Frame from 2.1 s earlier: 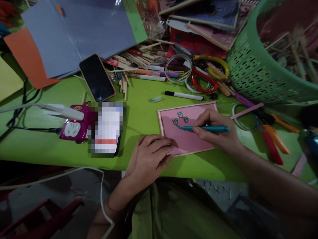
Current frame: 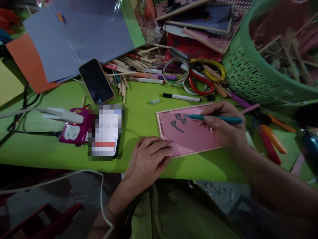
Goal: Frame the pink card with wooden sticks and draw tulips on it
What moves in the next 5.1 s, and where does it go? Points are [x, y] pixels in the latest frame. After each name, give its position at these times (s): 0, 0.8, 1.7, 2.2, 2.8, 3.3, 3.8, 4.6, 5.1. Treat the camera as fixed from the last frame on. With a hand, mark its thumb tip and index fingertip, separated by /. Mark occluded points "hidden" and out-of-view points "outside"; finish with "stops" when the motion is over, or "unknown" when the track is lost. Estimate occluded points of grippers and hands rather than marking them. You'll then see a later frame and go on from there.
teal marker pen: [213, 118] [206, 120] [205, 120] [204, 120] [204, 120] [205, 120] [207, 122] [209, 125] [209, 126]
right hand: [202, 117]/[204, 116] [190, 118]/[200, 119] [189, 119]/[199, 118] [189, 120]/[198, 119] [188, 119]/[198, 119] [189, 120]/[199, 121] [190, 121]/[200, 124] [192, 124]/[201, 126] [194, 126]/[202, 127]

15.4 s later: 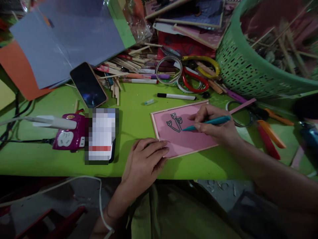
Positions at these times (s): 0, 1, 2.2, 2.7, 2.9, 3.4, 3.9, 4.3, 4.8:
right hand: [189, 124]/[199, 125] [195, 122]/[203, 122] [191, 122]/[200, 124] [191, 121]/[201, 124] [192, 123]/[201, 125] [193, 126]/[201, 127] [191, 128]/[201, 129] [193, 125]/[201, 127] [192, 120]/[203, 124]

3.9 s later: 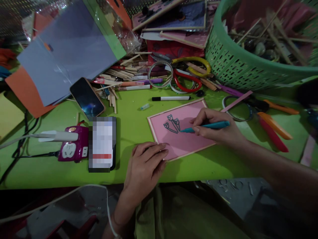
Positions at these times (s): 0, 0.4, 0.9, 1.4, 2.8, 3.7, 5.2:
right hand: [188, 128]/[198, 129] [189, 125]/[199, 126] [188, 121]/[199, 123] [189, 121]/[199, 123] [190, 129]/[198, 129] [190, 121]/[199, 123] [190, 128]/[198, 129]

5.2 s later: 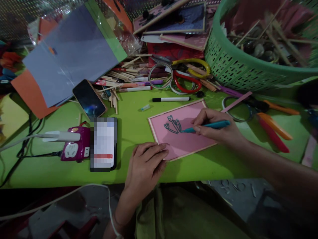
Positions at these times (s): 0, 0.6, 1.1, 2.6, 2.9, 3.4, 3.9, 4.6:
teal marker pen: [206, 127] [208, 121] [210, 121] [206, 129] [207, 128] [208, 127] [202, 124] [200, 124]
left hand: [165, 158]/[169, 153] [165, 158]/[168, 152] [153, 122]/[155, 115] [155, 120]/[155, 117] stops
right hand: [190, 129]/[198, 129] [193, 123]/[194, 120] [196, 123]/[198, 121] [195, 131]/[196, 126] [195, 130]/[199, 127] [195, 128]/[201, 127] [189, 126]/[195, 122] [186, 125]/[194, 123]

